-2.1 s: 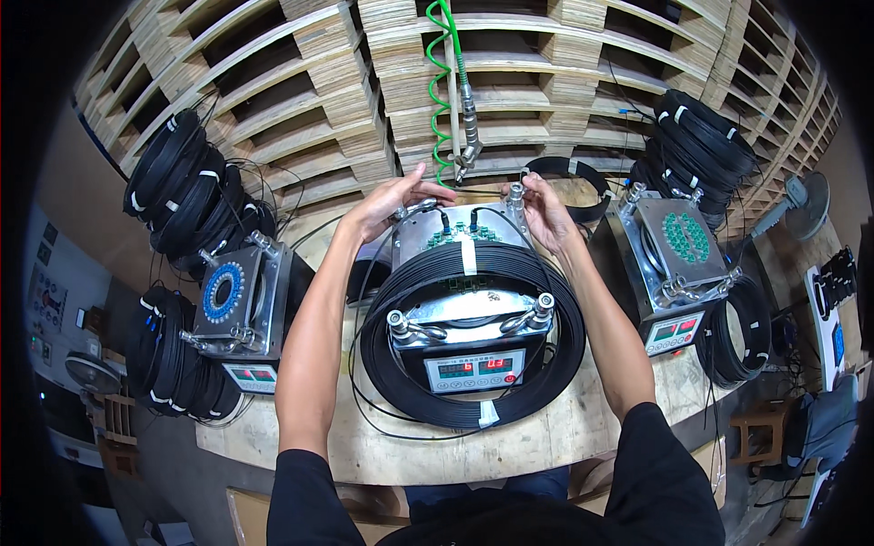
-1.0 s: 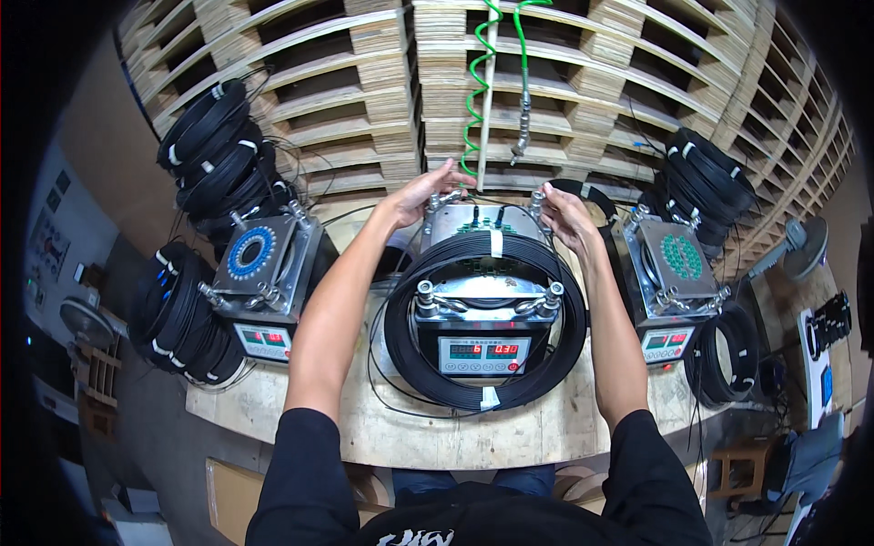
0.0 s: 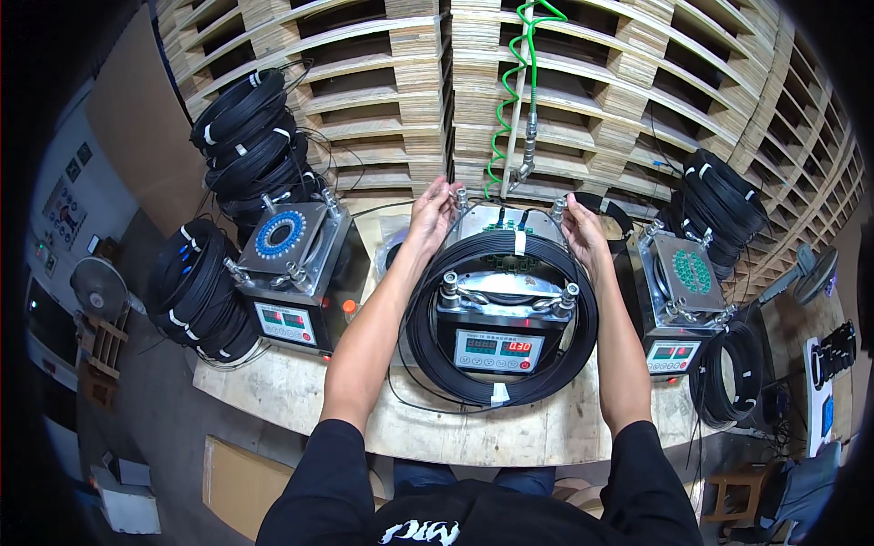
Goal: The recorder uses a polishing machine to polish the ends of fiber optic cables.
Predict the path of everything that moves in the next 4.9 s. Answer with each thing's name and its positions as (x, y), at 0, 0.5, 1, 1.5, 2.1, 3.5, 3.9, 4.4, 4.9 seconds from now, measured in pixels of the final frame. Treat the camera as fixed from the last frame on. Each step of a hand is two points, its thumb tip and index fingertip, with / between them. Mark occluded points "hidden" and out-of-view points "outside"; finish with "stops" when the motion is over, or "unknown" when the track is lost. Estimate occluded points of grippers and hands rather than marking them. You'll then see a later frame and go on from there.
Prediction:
left hand: (446, 184)/(444, 178) (446, 178)/(450, 180) (423, 187)/(419, 173) (469, 308)/(447, 305) (435, 305)/(426, 302) (436, 296)/(433, 293) stops
right hand: (573, 197)/(570, 206) (575, 198)/(570, 206) (581, 198)/(574, 205) (561, 309)/(561, 290) (558, 317)/(556, 295) (599, 293)/(602, 298) (590, 314)/(595, 305) (588, 305)/(590, 306) (513, 391)/(523, 369)

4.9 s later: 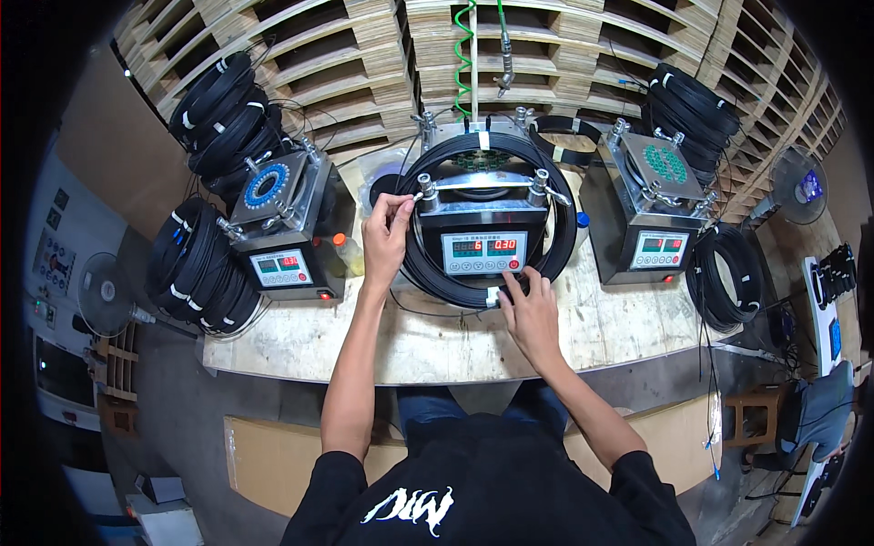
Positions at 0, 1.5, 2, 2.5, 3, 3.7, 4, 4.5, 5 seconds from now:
left hand: (411, 202)/(411, 204) (385, 137)/(380, 157) (413, 117)/(424, 115) (361, 256)/(374, 243) (412, 304)/(407, 288) (368, 163)/(382, 165) (398, 118)/(412, 135) (381, 104)/(389, 117) (408, 104)/(407, 121)
right hand: (504, 293)/(511, 270) (568, 129)/(561, 143) (528, 108)/(526, 120) (590, 237)/(582, 228) (519, 307)/(525, 283) (597, 149)/(586, 139) (552, 100)/(549, 103) (537, 92)/(536, 94) (532, 101)/(524, 111)

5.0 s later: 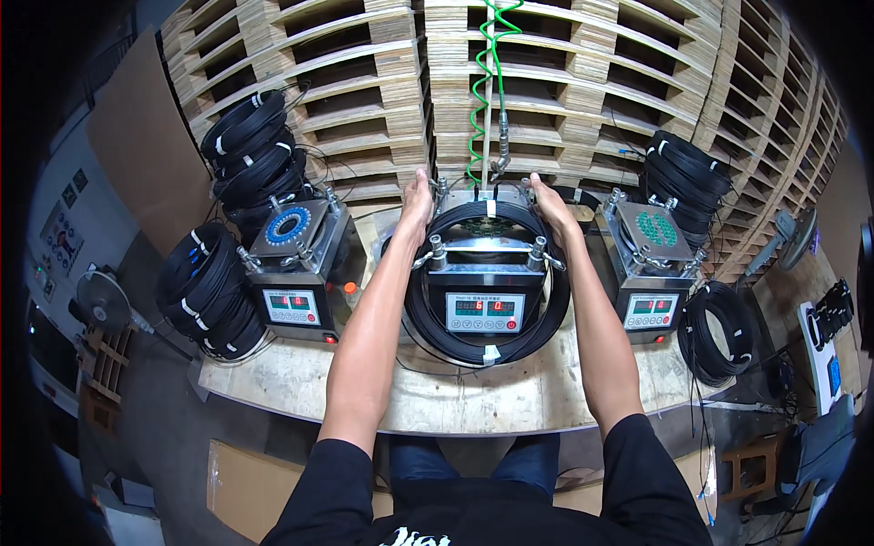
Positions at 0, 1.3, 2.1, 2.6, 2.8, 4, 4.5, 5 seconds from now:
left hand: (428, 170)/(425, 186) (446, 177)/(441, 182) (442, 178)/(432, 183) (448, 183)/(436, 180) stops
right hand: (537, 175)/(531, 183) (528, 175)/(522, 194) (532, 182)/(529, 193) stops

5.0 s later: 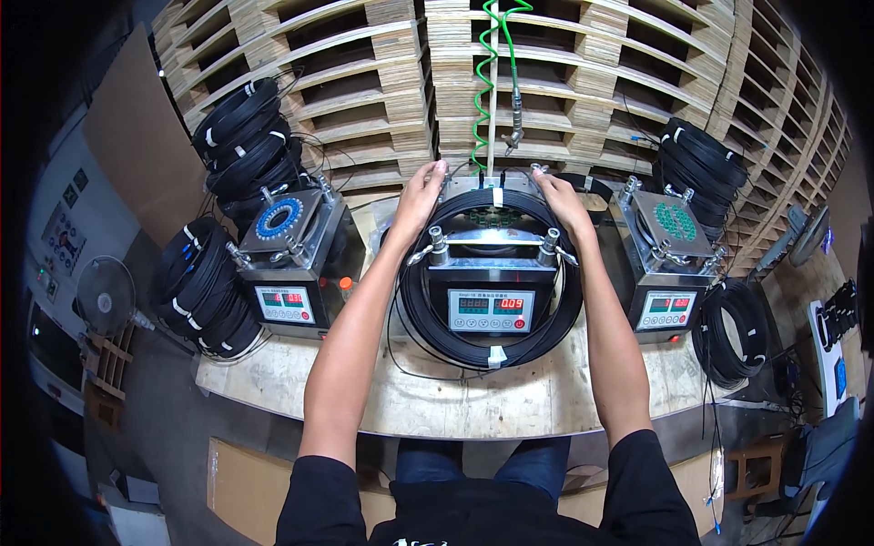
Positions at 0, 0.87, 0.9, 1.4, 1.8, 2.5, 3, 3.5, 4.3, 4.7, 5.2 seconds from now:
left hand: (443, 165)/(440, 165) (447, 166)/(443, 166) (447, 165)/(443, 162) (434, 158)/(433, 163) (440, 158)/(434, 159) (434, 157)/(432, 162) (429, 162)/(428, 169) (433, 161)/(431, 166) (425, 159)/(428, 164) (430, 158)/(432, 161) (418, 157)/(419, 167)
right hand: (537, 170)/(535, 181) (540, 167)/(532, 179) (540, 165)/(533, 179) (552, 158)/(538, 177) (557, 159)/(548, 171) (558, 159)/(547, 168) (557, 157)/(542, 167) (561, 159)/(547, 170) (557, 157)/(540, 172) (559, 156)/(542, 171) (568, 154)/(547, 160)

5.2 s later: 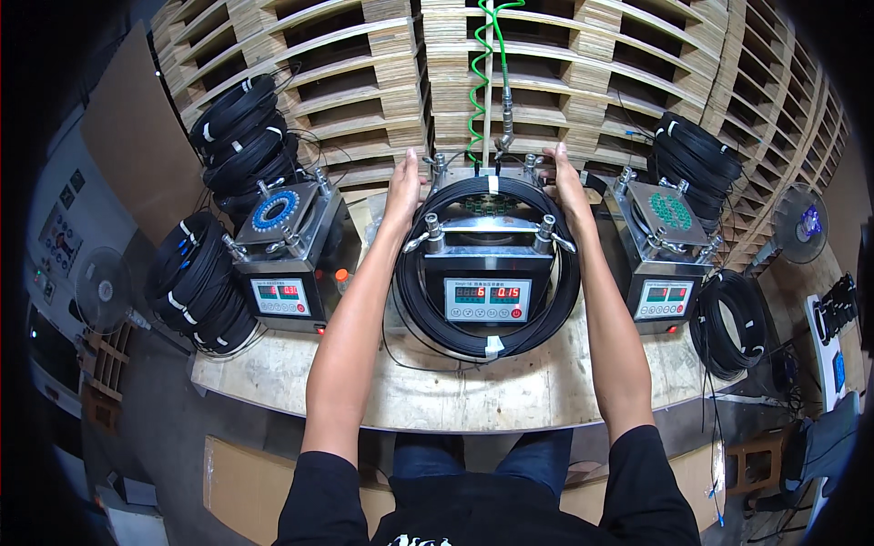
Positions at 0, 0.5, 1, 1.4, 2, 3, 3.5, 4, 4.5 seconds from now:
left hand: (412, 149)/(414, 160) (414, 147)/(433, 161) (428, 148)/(443, 157) (428, 151)/(429, 158) (429, 155)/(433, 161) (434, 156)/(426, 152) (431, 156)/(419, 153) (433, 157)/(421, 151) (422, 152)/(405, 151)
right hand: (562, 144)/(541, 152) (558, 146)/(539, 153) (559, 148)/(541, 157) (555, 148)/(532, 156) (552, 149)/(531, 158) (548, 152)/(544, 150) (541, 159)/(540, 150) stops

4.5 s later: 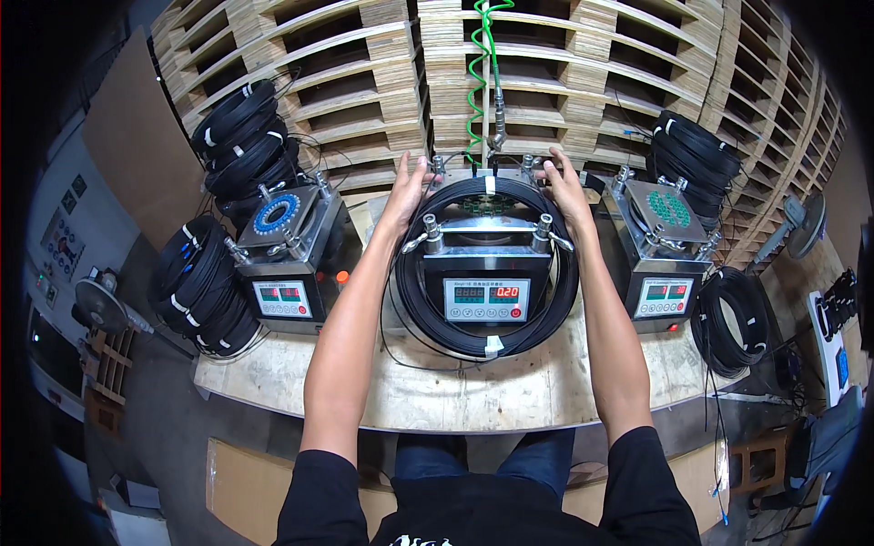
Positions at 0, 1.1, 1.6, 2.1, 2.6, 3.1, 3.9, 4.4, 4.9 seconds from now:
left hand: (424, 153)/(407, 152) (421, 155)/(413, 155) (422, 157)/(421, 156) (417, 157)/(421, 159) (414, 158)/(422, 160) (420, 153)/(424, 147) (413, 153)/(442, 166) (422, 153)/(442, 161) (417, 155)/(436, 164)
right hand: (547, 160)/(549, 150) (548, 158)/(545, 153) (549, 156)/(546, 154) (545, 156)/(542, 152) (539, 158)/(538, 155) (546, 155)/(547, 153) (553, 153)/(533, 160) (557, 153)/(539, 161) (554, 153)/(532, 162)

